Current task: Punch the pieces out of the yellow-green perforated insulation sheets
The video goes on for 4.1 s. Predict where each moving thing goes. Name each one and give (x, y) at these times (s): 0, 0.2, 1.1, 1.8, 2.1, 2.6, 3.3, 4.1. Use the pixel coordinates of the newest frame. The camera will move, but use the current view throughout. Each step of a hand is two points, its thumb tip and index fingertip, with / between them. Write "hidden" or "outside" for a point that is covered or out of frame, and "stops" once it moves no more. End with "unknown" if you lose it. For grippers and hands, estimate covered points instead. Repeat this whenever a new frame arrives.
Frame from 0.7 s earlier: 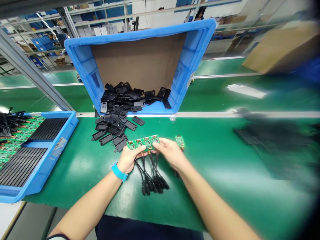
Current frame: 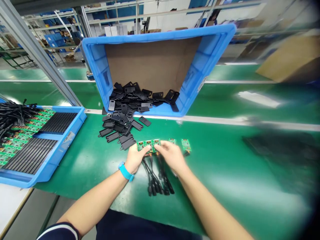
green circuit board with cables: (149, 145) (145, 142) (151, 144) (140, 151) (144, 142) (157, 132) (142, 136) (140, 137)
green circuit board with cables: (141, 145) (139, 145) (142, 147) (133, 159) stops
black plastic case shell: (128, 143) (128, 143) (128, 143) (128, 143) (128, 143) (138, 150) (136, 134) (141, 137)
left hand: (150, 145)/(149, 143) (147, 144)/(146, 145) (145, 146)/(146, 150) outside/(103, 229) unknown
right hand: (156, 143)/(156, 145) (154, 142)/(153, 143) (148, 149)/(150, 148) (146, 163)/(154, 168) (149, 156)/(157, 164) (157, 148)/(157, 152) (153, 149)/(156, 153) (148, 152)/(153, 158)

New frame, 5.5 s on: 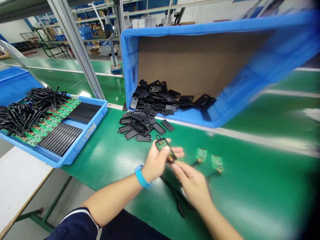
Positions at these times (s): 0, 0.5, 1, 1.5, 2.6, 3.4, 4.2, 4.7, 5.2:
green circuit board with cables: (164, 147) (152, 141) (161, 139) hidden hidden hidden hidden hidden hidden
green circuit board with cables: (179, 155) (179, 155) (179, 155) (179, 155) (179, 155) (179, 155) (179, 155) (184, 139) (190, 121)
black plastic case shell: (165, 149) (153, 142) (161, 139) (168, 147) hidden hidden hidden hidden hidden
flat black case lid: (167, 125) (167, 125) (172, 132) (165, 143) hidden hidden hidden hidden hidden
left hand: (168, 145)/(168, 142) (153, 137)/(153, 133) (161, 141)/(163, 140) (171, 149)/(169, 144) (148, 145)/(144, 141) (154, 144)/(147, 143) (152, 143)/(145, 145) (142, 126)/(139, 124) (149, 137)/(147, 133)
right hand: (172, 164)/(167, 165) (164, 148)/(161, 157) (176, 129)/(178, 133) (174, 153)/(169, 154) (234, 133)/(243, 123) (161, 99)/(162, 92) (192, 143)/(186, 133) unknown

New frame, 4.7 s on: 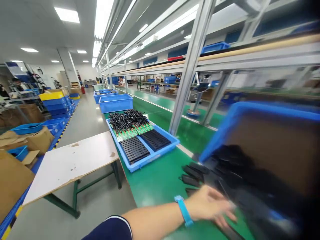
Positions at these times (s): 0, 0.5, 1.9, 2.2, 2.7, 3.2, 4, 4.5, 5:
black plastic case shell: hidden (230, 223) outside outside outside outside outside outside hidden
left hand: (237, 206)/(223, 196) (249, 232)/(237, 219) outside outside outside outside outside outside outside/(241, 232)

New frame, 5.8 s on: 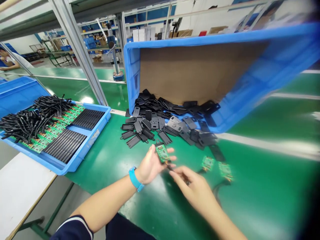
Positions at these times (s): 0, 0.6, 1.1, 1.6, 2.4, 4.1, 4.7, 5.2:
green circuit board with cables: (162, 153) (162, 153) (160, 154) (144, 144) hidden hidden hidden hidden
green circuit board with cables: (207, 163) (207, 163) (207, 163) (207, 163) (207, 163) (207, 163) (201, 149) (197, 147)
black plastic case shell: (162, 152) (162, 154) (160, 154) (145, 144) (167, 158) hidden hidden hidden
black plastic case shell: hidden hidden hidden hidden hidden (146, 149) (166, 149) (166, 156)
left hand: (153, 144)/(169, 148) (164, 151)/(165, 149) (159, 152)/(161, 149) (147, 142)/(148, 142) (165, 153)/(168, 152) (142, 149)/(145, 145) (169, 150)/(164, 145) (171, 157)/(166, 149)
right hand: (171, 172)/(173, 178) (169, 171)/(170, 178) (167, 166)/(165, 171) (176, 141)/(174, 147) (172, 151)/(172, 153) unknown

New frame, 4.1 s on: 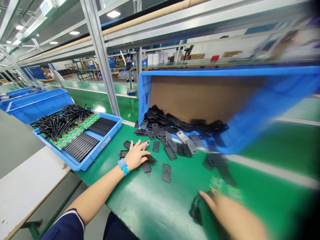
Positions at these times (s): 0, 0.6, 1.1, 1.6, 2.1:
green circuit board with cables: (216, 185) (205, 166) (200, 163) (180, 169) (176, 171)
black plastic case shell: (150, 159) (169, 160) (169, 167) (173, 168) (175, 167)
left hand: (147, 158)/(151, 154) (172, 161)/(168, 156) (173, 168)/(169, 161) (166, 156)/(172, 156) (178, 165)/(175, 160)

